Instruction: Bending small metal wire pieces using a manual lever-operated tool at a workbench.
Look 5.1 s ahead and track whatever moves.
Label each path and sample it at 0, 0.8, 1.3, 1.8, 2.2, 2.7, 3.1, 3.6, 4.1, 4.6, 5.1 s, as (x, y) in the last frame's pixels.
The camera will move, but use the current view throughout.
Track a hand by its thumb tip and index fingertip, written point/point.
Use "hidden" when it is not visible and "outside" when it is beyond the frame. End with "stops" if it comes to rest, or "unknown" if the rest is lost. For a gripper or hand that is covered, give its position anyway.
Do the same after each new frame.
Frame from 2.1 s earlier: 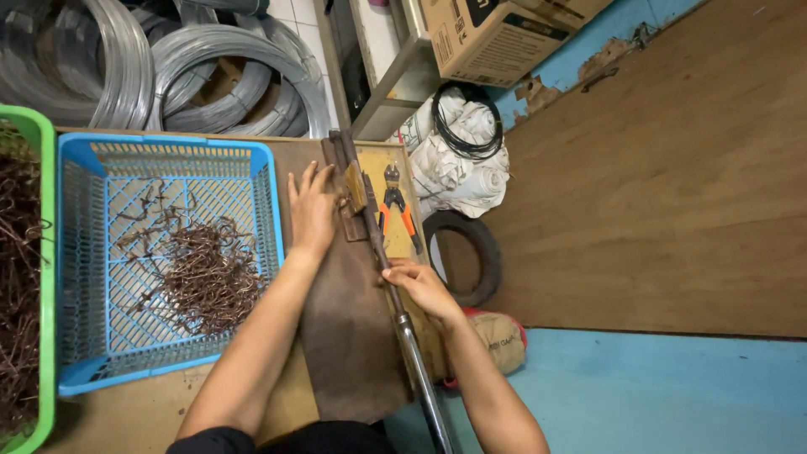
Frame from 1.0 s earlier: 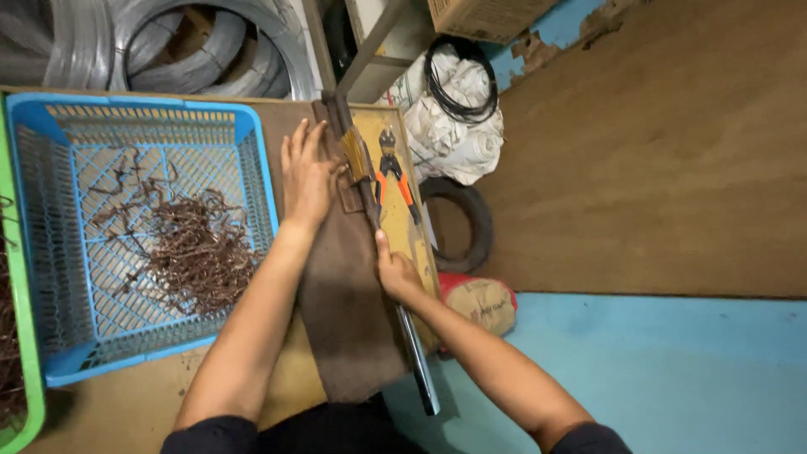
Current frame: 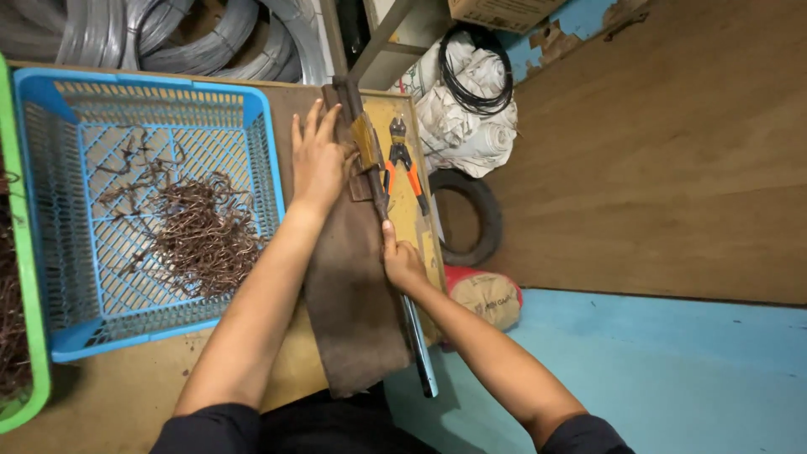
long metal lever of the bending tool: (395, 248) (394, 252) (416, 253) (422, 249) (390, 256) (377, 252) stops
small copper-colored wire piece: (354, 155) (355, 155) (356, 170) (330, 204) (303, 207) (247, 269) (175, 265) hidden hidden hidden hidden
left hand: (356, 158)/(354, 153) (357, 159)/(356, 152) (355, 172)/(355, 165) (327, 210)/(323, 202) (298, 210)/(293, 204) (238, 289)/(234, 281) (168, 286)/(169, 276) outside outside outside outside
right hand: (384, 220)/(381, 259) (387, 224)/(380, 260) (403, 223)/(400, 235) (406, 224)/(408, 233) (381, 241)/(391, 254) (268, 272)/(259, 261) (198, 261)/(215, 250) outside outside outside outside

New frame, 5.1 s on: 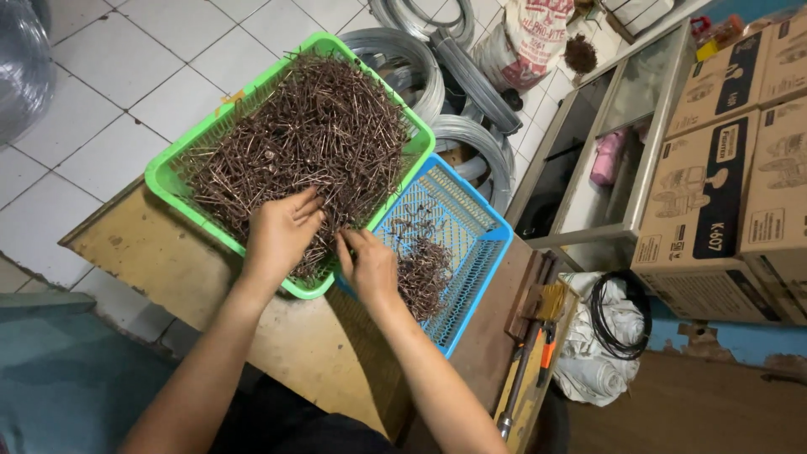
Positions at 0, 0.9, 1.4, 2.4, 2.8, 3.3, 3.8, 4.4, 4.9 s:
long metal lever of the bending tool: (516, 381) (516, 381) (516, 381) (516, 381) (516, 381) (516, 381) (516, 381) (521, 402) (579, 416)
small copper-colored wire piece: hidden hidden hidden (340, 212) (354, 218) (398, 245) (524, 316) (540, 310) (528, 301)
left hand: (323, 216)/(316, 187) (338, 226)/(336, 212) (339, 230)/(326, 207) (336, 208)/(328, 195) (311, 197)/(296, 176) (391, 243)/(386, 227) (509, 308)/(520, 306) (527, 302)/(527, 300) (518, 295)/(517, 295)
right hand: (337, 240)/(336, 238) (345, 213)/(345, 212) (346, 210)/(348, 209) (340, 216)/(330, 219) (360, 215)/(354, 220) (409, 254)/(401, 256) (539, 315)/(528, 329) (525, 375)/(512, 387) (560, 392)/(553, 395)

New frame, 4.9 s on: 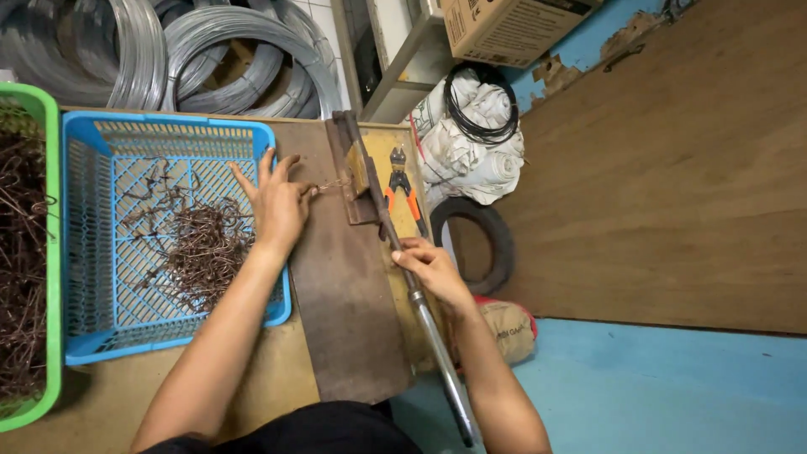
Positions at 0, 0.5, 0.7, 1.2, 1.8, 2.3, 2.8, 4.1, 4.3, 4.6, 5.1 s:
long metal lever of the bending tool: (407, 272) (408, 274) (408, 273) (396, 282) (395, 283) (393, 274) stops
small copper-colored wire piece: (329, 187) (337, 186) (341, 185) (351, 185) stops
left hand: (315, 189)/(314, 190) (324, 187)/(323, 195) (337, 188)/(329, 188) (350, 184)/(347, 183) (352, 182)/(350, 179) stops
right hand: (395, 256)/(395, 260) (396, 259)/(395, 264) (396, 257)/(396, 263) (384, 267)/(386, 273) (395, 258)/(375, 289) (390, 237)/(390, 286) (382, 248)/(374, 290) (387, 248)/(383, 291) stops

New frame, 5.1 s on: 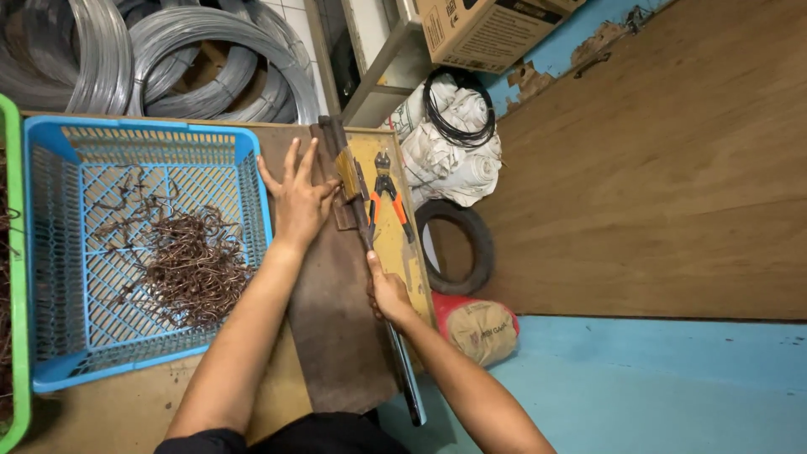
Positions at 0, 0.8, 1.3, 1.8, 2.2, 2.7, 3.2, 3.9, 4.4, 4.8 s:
long metal lever of the bending tool: (378, 280) (380, 290) (403, 275) (391, 284) (375, 288) (346, 293) stops
small copper-colored wire piece: (340, 184) (338, 187) (333, 203) (334, 219) (305, 223) (243, 293) (171, 213) hidden hidden hidden
left hand: (340, 185)/(338, 184) (335, 193)/(335, 188) (333, 204)/(328, 189) (326, 224)/(327, 214) (293, 233)/(292, 225) (230, 305)/(234, 295) (160, 218)/(161, 211) outside outside outside
right hand: (370, 252)/(371, 298) (367, 272)/(378, 288) (384, 255)/(389, 274) (372, 265)/(377, 278) (363, 275)/(364, 284) (262, 303)/(253, 286) (184, 213)/(179, 205) outside outside outside

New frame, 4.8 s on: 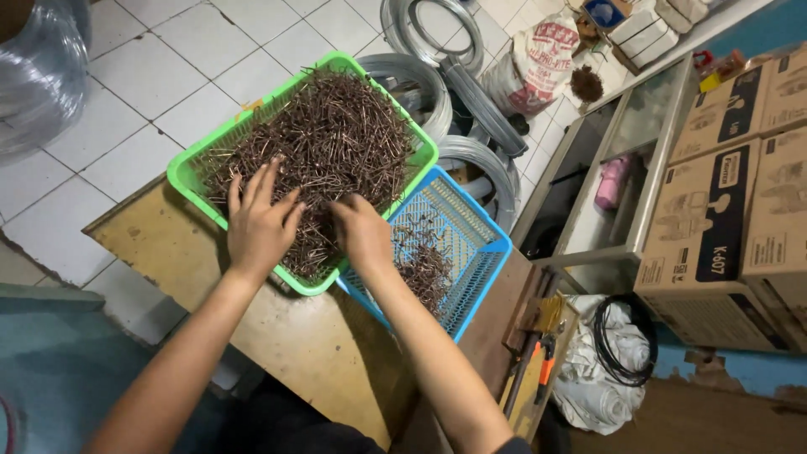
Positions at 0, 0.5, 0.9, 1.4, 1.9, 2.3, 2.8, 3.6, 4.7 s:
long metal lever of the bending tool: (514, 388) (514, 388) (514, 388) (514, 388) (514, 388) (514, 388) (506, 413) (536, 424) (544, 434)
small copper-colored wire piece: hidden hidden hidden (319, 195) (413, 244) (502, 303) (542, 316) (530, 315) (524, 316)
left hand: (305, 205)/(298, 197) (304, 203)/(298, 195) (300, 201)/(298, 197) (295, 199)/(294, 195) (404, 256)/(406, 246) (480, 301)/(488, 299) (521, 311)/(528, 311) (519, 314)/(521, 309) (515, 311)/(513, 310)
right hand: (332, 218)/(328, 210) (354, 190)/(355, 183) (339, 191)/(339, 192) (327, 200)/(333, 189) (423, 244)/(423, 237) (502, 314)/(514, 292) (508, 414)/(505, 420) (548, 413)/(529, 424) (544, 428)/(546, 431)

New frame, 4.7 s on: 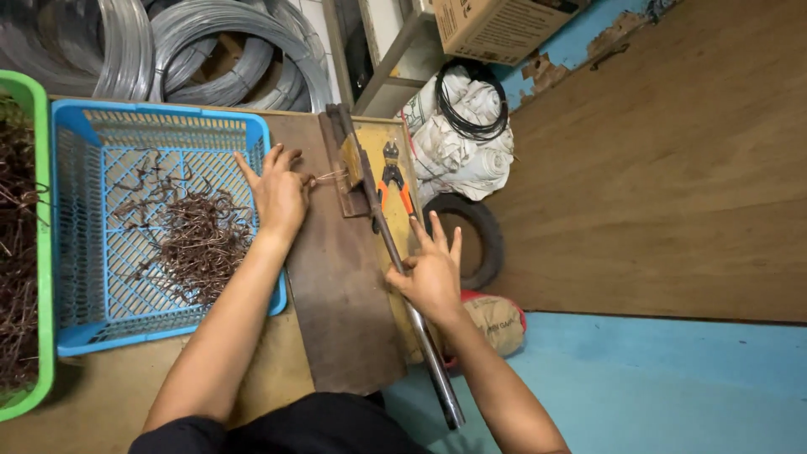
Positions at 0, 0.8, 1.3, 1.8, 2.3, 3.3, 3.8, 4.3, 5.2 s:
long metal lever of the bending tool: (401, 272) (398, 268) (390, 274) (390, 271) (384, 266) (384, 262) (384, 263) (384, 267) (393, 262)
small copper-colored wire piece: (327, 178) (337, 177) (346, 175) (346, 175) (348, 170) (349, 168) (348, 169) (345, 173) (328, 207)
left hand: (314, 181)/(312, 181) (331, 182)/(330, 184) (346, 176)/(342, 172) (346, 174)/(343, 168) (348, 171)/(343, 170) (349, 169)/(346, 165) (348, 168)/(344, 165) (345, 174)/(343, 171) (320, 216)/(316, 209)
right hand: (392, 272)/(400, 270) (390, 270)/(396, 271) (383, 273)/(388, 277) (393, 239)/(382, 289) (376, 247)/(372, 292) (378, 248)/(373, 294) (377, 249)/(373, 292) (380, 255)/(382, 271) (384, 255)/(390, 267)

